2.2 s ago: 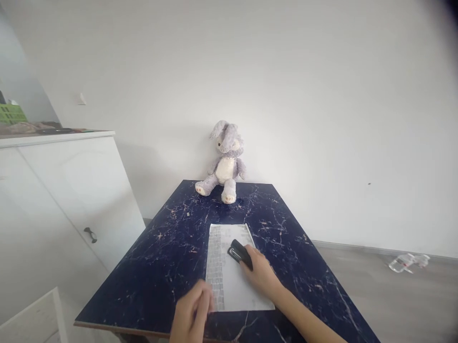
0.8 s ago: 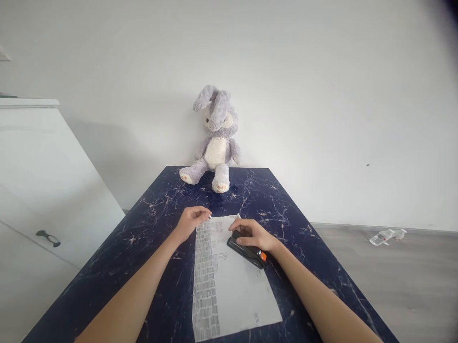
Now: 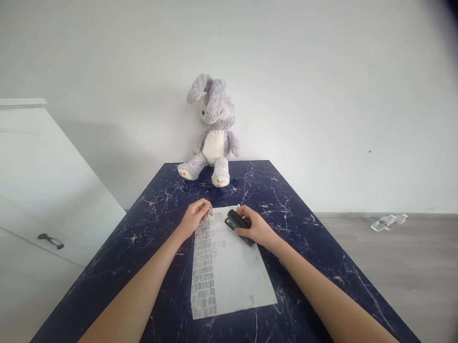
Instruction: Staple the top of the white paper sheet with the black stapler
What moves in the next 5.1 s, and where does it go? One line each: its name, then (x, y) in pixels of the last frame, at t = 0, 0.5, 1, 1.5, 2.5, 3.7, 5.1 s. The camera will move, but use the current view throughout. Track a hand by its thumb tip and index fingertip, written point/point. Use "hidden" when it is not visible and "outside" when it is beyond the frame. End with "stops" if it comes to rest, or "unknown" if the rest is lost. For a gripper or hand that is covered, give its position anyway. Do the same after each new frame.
black stapler: (240, 227) (235, 244) (234, 250) (234, 250) (234, 250) (234, 250) (232, 233)
left hand: (210, 204)/(211, 211) (220, 216)/(220, 215) (218, 214)/(219, 214) (196, 199)/(186, 213) (222, 223)/(228, 220) (197, 208)/(202, 204) (203, 218)/(216, 219)
right hand: (236, 230)/(236, 217) (234, 250)/(228, 237) (231, 225)/(230, 229) (229, 235)/(226, 232) (236, 229)/(222, 225) (230, 238)/(222, 224) (235, 239)/(225, 226)

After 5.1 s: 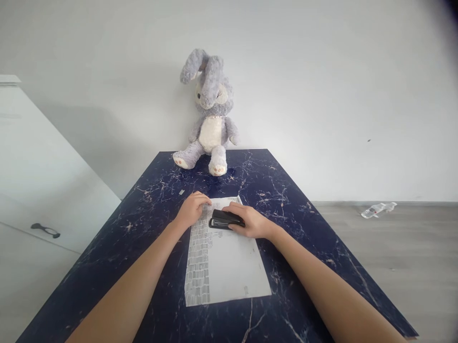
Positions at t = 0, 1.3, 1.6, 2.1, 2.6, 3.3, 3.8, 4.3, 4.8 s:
black stapler: (229, 221) (231, 210) (230, 210) (230, 210) (226, 205) (225, 212) (222, 211) (222, 210) (225, 214)
left hand: (200, 207)/(213, 207) (217, 219)/(220, 204) (212, 216)/(218, 197) (198, 191)/(213, 191) (210, 201)/(213, 198) (204, 196)/(205, 197) (209, 201)/(208, 195) (206, 199)/(208, 196) (178, 184)/(181, 190)
right hand: (232, 226)/(222, 214) (243, 209)/(229, 200) (246, 210)/(229, 202) (232, 215)/(226, 207) (230, 216)/(216, 212) (224, 216)/(221, 205) (217, 224)/(206, 209) (225, 222)/(206, 210) (240, 201)/(231, 189)

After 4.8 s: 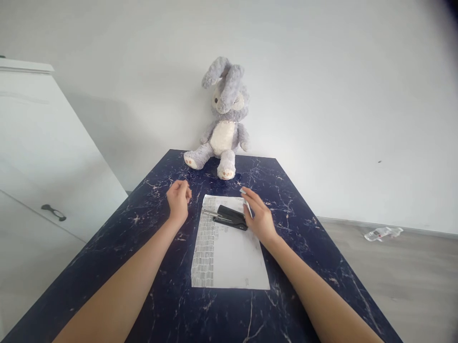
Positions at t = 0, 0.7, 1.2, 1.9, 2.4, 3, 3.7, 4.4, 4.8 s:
black stapler: (231, 217) (231, 217) (232, 217) (235, 214) (237, 213) (237, 213) (245, 208) (241, 210) (267, 204)
small strip of staples: (243, 192) (255, 195) (264, 197) (264, 197) (264, 197) (264, 197) (264, 197) (264, 197) hidden
left hand: (189, 182)/(191, 189) (195, 195)/(202, 188) (210, 193)/(208, 186) (221, 210)/(221, 203) (221, 216)/(221, 212) (221, 217)/(222, 211) (219, 209)/(221, 206) (223, 212)/(222, 208) (241, 239)/(250, 226)
right hand: (248, 206)/(241, 194) (258, 200)/(254, 194) (235, 223)/(227, 209) (238, 219)/(233, 206) (240, 218)/(235, 206) (240, 218)/(236, 206) (246, 212)/(246, 201) (241, 213)/(241, 202) (265, 207)/(266, 197)

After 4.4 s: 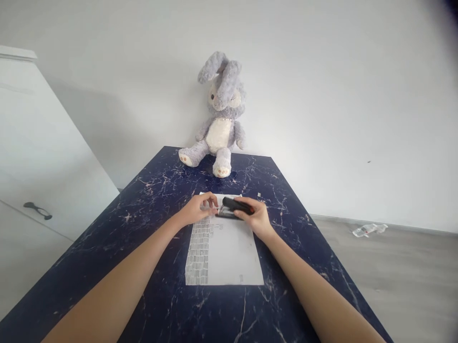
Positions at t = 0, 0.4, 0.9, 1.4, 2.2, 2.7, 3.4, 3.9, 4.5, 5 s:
black stapler: (235, 209) (262, 203) (257, 208) (253, 209) (250, 210) (256, 207) (231, 228) (286, 252) (254, 244) (160, 233)
white paper sheet: (223, 238) (223, 238) (223, 238) (223, 238) (223, 238) (223, 238) (223, 238) (283, 266) (248, 258) (148, 247)
left hand: (218, 211)/(217, 207) (236, 237)/(245, 224) (237, 238)/(245, 220) (240, 242)/(248, 223) (239, 243)/(247, 227) (240, 243)/(247, 225) (183, 194)/(174, 198) (189, 215)/(179, 213) (158, 200)/(153, 203) (96, 204)/(99, 211)
right hand: (236, 211)/(236, 201) (260, 205)/(261, 196) (255, 212)/(253, 202) (250, 201)/(244, 201) (239, 205)/(237, 201) (255, 208)/(257, 204) (234, 233)/(236, 230) (290, 220)/(285, 219) (229, 211)/(233, 197) (143, 208)/(153, 192)

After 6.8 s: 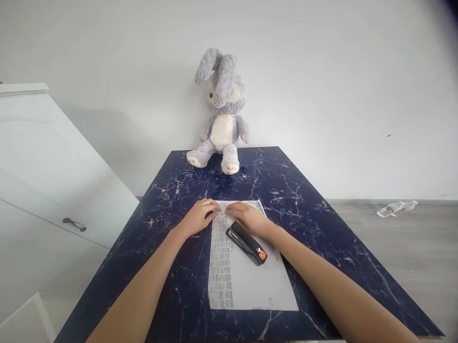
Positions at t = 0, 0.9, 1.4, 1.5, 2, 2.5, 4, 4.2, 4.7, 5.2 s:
black stapler: (246, 243) (246, 245) (241, 223) (237, 222) (237, 218) (238, 216) (231, 206) (234, 205) (235, 212) (233, 215)
left hand: (218, 213)/(223, 211) (221, 224)/(223, 211) (216, 214)/(219, 206) (219, 218)/(224, 209) (218, 238)/(227, 209) (215, 209)/(222, 198) (207, 199)/(216, 199) (211, 204)/(218, 203) (206, 204)/(211, 197) (222, 227)/(224, 210)
right hand: (236, 217)/(224, 216) (234, 242)/(237, 226) (237, 219)/(229, 207) (234, 222)/(226, 208) (239, 222)/(230, 210) (254, 213)/(236, 204) (238, 216)/(227, 212) (241, 212)/(228, 209) (238, 216)/(236, 210) (227, 226)/(221, 218)

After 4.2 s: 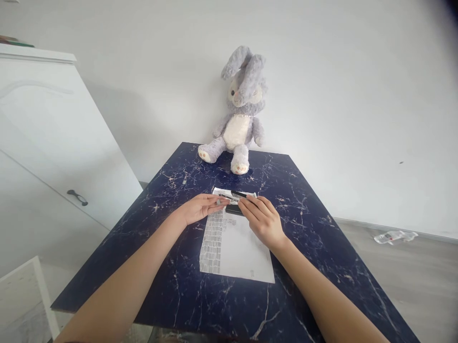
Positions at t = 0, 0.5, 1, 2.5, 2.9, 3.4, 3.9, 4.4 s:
black stapler: (241, 204) (241, 211) stops
left hand: (218, 199)/(225, 199) (215, 197)/(220, 193) (229, 223)/(232, 206) (189, 190)/(195, 188) (203, 185)/(203, 183) (220, 195)/(218, 190) (226, 207)/(225, 202) (224, 208)/(224, 202)
right hand: (248, 212)/(236, 206) (243, 215)/(242, 209) (233, 223)/(230, 214) (283, 193)/(282, 194) (280, 194)/(277, 196) (279, 195)/(276, 196) stops

